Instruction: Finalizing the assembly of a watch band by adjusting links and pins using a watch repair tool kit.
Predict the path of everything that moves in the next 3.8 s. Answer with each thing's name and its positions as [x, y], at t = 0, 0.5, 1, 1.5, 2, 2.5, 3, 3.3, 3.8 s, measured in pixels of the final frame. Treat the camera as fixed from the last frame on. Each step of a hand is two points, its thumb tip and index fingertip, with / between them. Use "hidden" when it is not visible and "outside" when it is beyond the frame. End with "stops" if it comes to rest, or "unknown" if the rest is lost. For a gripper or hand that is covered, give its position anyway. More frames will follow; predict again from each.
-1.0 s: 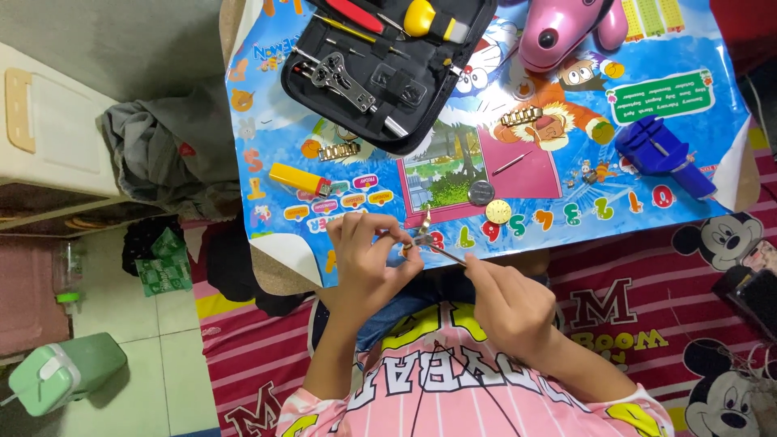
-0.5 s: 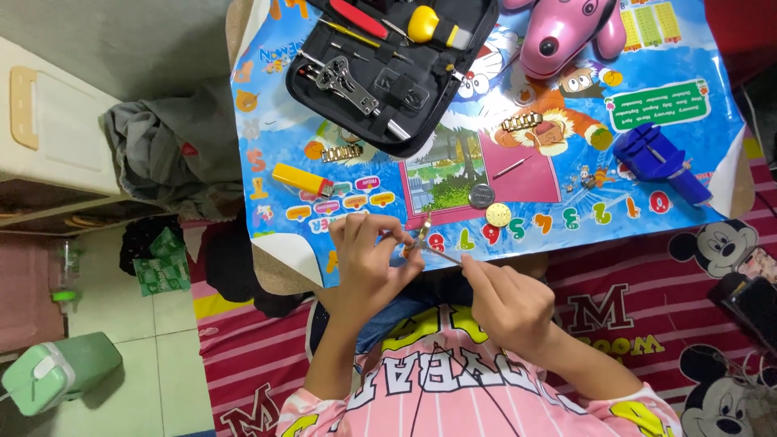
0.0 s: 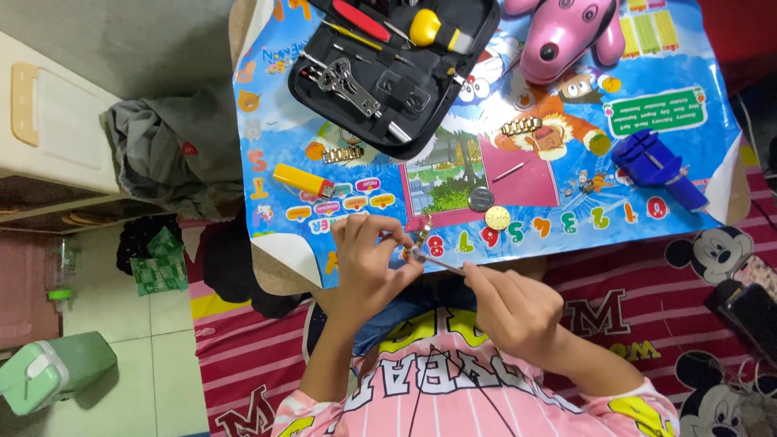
small metal watch hammer: [456, 269] [580, 174] [582, 193] stops
gold watch with link band: [419, 242] [431, 246] [476, 263] [490, 263] [529, 248] [543, 259] [567, 258] [553, 256] [518, 235]
left hand: [412, 247]/[401, 252] [420, 253]/[412, 255] [454, 271]/[451, 273] [474, 263]/[474, 264] [511, 250]/[506, 249] [523, 258]/[519, 259] [545, 258]/[541, 258] [531, 254]/[526, 256] [500, 238]/[496, 233]
right hand: [472, 267]/[464, 263] [603, 182]/[592, 173] [489, 275]/[475, 229] [513, 249]/[492, 262] [553, 242]/[531, 253] [570, 255]/[543, 253] [608, 254]/[567, 252] [591, 252]/[555, 253] [543, 235]/[524, 227]

